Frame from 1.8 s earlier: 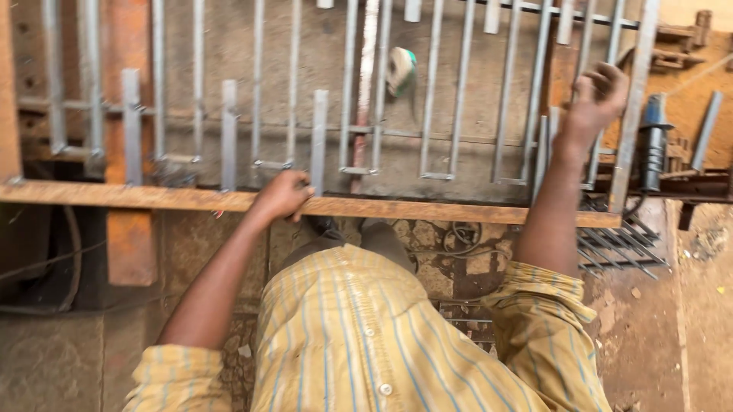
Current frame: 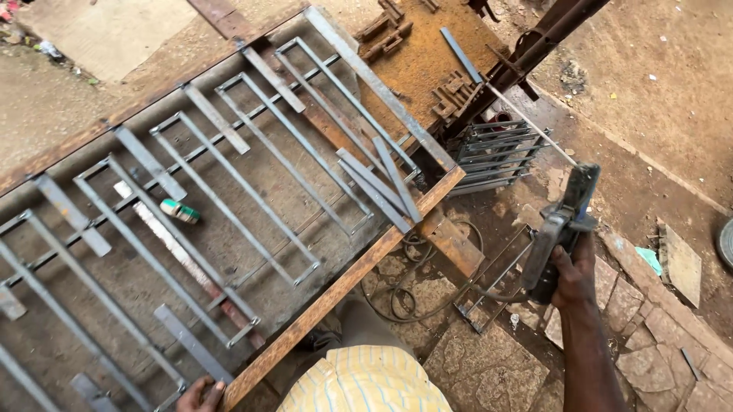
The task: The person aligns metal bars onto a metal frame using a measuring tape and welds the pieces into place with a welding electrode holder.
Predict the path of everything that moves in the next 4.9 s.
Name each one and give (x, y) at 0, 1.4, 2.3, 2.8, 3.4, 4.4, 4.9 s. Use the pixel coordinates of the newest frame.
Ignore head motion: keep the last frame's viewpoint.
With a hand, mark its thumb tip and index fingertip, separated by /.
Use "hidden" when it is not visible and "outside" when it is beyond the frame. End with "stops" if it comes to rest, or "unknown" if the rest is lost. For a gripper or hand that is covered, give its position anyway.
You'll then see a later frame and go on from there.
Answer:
black and blue welding electrode holder: (561, 232) (326, 329) (334, 315) (332, 315) (332, 292) (294, 201) (274, 150)
left hand: (218, 383)/(212, 380) (229, 369)/(228, 364) (229, 369)/(229, 367) (224, 371)/(227, 370) (227, 369)/(227, 365) (203, 334)/(200, 320) (194, 282)/(192, 282)
right hand: (549, 244)/(565, 210) (331, 348)/(318, 315) (329, 329)/(323, 305) (326, 329)/(323, 308) (324, 300)/(321, 290) unknown

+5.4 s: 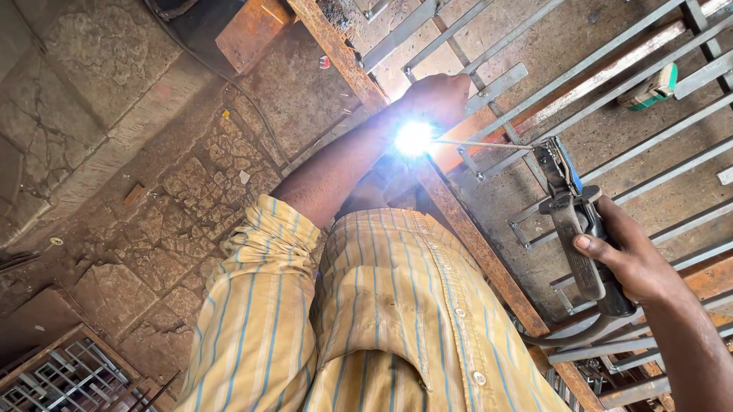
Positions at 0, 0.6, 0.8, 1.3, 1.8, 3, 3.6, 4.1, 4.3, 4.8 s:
black and blue welding electrode holder: (581, 227) (579, 223) (579, 219) (580, 214) (587, 235) outside (693, 405) (684, 392) stops
short flat grey metal bar: (507, 293) (507, 293) (507, 293) (507, 293) (507, 293) (507, 293) (507, 293) (507, 293) (650, 371) (653, 388)
left hand: (458, 99)/(455, 97) (453, 100)/(456, 91) (449, 100)/(455, 92) (452, 90)/(458, 79) (494, 48)/(487, 41) (541, 58)/(539, 67) (568, 274)/(559, 263) (582, 384)/(579, 363) (572, 377)/(567, 361) (570, 361)/(574, 355)
right hand: (580, 240)/(597, 205) (576, 240)/(600, 202) (578, 238)/(601, 200) (571, 226)/(585, 202) (585, 245)/(583, 221) outside (677, 409)/outside outside outside (605, 370)/(618, 353)

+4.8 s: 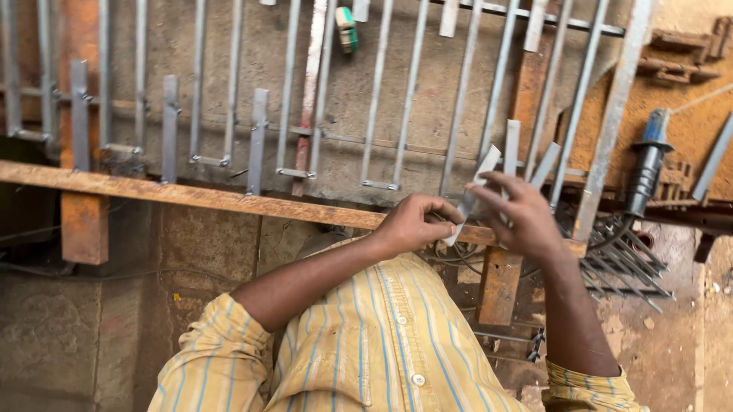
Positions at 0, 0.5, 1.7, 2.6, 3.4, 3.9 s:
green and white measuring tape: (346, 30) (346, 30) (342, 8) (502, 25) (446, 139) (463, 111)
short flat grey metal bar: (473, 195) (391, 123) (354, 134) stops
left hand: (449, 228)/(454, 220) (299, 157)/(309, 147) (318, 186)/(318, 185) (320, 188)/(320, 169) stops
right hand: (488, 208)/(474, 187) (377, 136)/(372, 130) (332, 16)/outside (510, 12)/outside (423, 156)/(410, 141) (461, 127)/(441, 114)

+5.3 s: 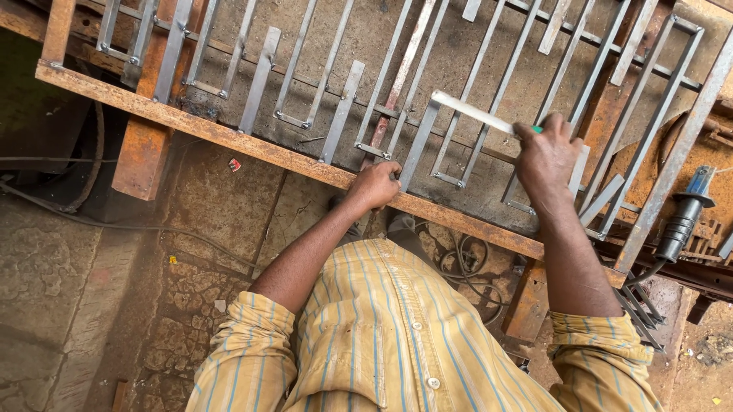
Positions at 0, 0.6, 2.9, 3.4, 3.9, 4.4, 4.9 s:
black and blue welding electrode holder: (686, 213) (686, 213) hidden hidden hidden (482, 296) (461, 262)
green and white measuring tape: (534, 134) (516, 130) (500, 140) stops
left hand: (393, 186)/(396, 168) (396, 185)/(397, 167) (391, 195)/(384, 181) (393, 192)/(389, 187) (392, 191)/(391, 191) (388, 187)/(388, 188) (388, 186)/(388, 179)
right hand: (527, 139)/(518, 128) (512, 139)/(501, 128) unknown

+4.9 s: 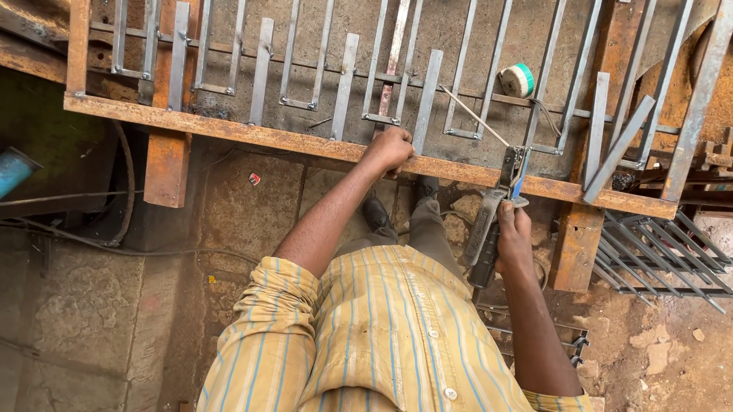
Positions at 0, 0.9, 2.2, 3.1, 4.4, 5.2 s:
black and blue welding electrode holder: (499, 217) (495, 207) (496, 206) (513, 199) (676, 75) (597, 62)
short flat grey metal bar: (427, 102) (426, 104) (428, 102) (427, 99) (452, 75) (440, 71)
left hand: (410, 153)/(409, 147) (409, 152)/(409, 150) (409, 152)/(409, 153) (409, 150)/(407, 153) (437, 94)/(436, 85) (422, 65)/(423, 64)
right hand: (506, 204)/(497, 213) (494, 197)/(492, 201) (493, 197)/(491, 201) (523, 182)/(510, 195) (676, 53)/(669, 62) (576, 41)/(581, 59)

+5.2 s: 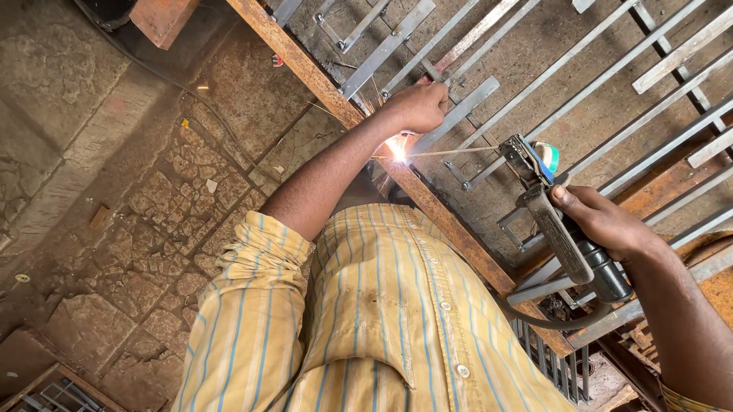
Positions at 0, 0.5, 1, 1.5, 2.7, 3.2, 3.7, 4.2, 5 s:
black and blue welding electrode holder: (561, 217) (561, 212) (569, 206) (587, 214) outside outside (687, 361) (707, 384) (707, 384)
green and white measuring tape: (545, 158) (545, 158) (545, 158) (545, 158) (545, 158) (519, 200) (516, 191) (579, 329) (559, 338)
short flat grey metal bar: (454, 117) (455, 112) (460, 110) (471, 140) stops
short flat grey metal bar: (548, 264) (548, 264) (548, 264) (548, 264) (548, 264) (548, 264) (548, 264) (548, 264) (577, 269)
left hand: (435, 110)/(438, 108) (444, 100)/(439, 97) (443, 104)/(441, 99) (458, 89)/(450, 89) (572, 254)/(581, 240) (565, 214)/(594, 219) (591, 230)/(596, 228) (640, 363)/(646, 357) (571, 329)/(575, 322)
right hand: (557, 192)/(555, 202) (559, 186)/(557, 196) (564, 180)/(565, 189) (581, 191)/(577, 198) outside outside (668, 363)/(711, 373) (685, 408)/(652, 370) (656, 381)/(663, 369)

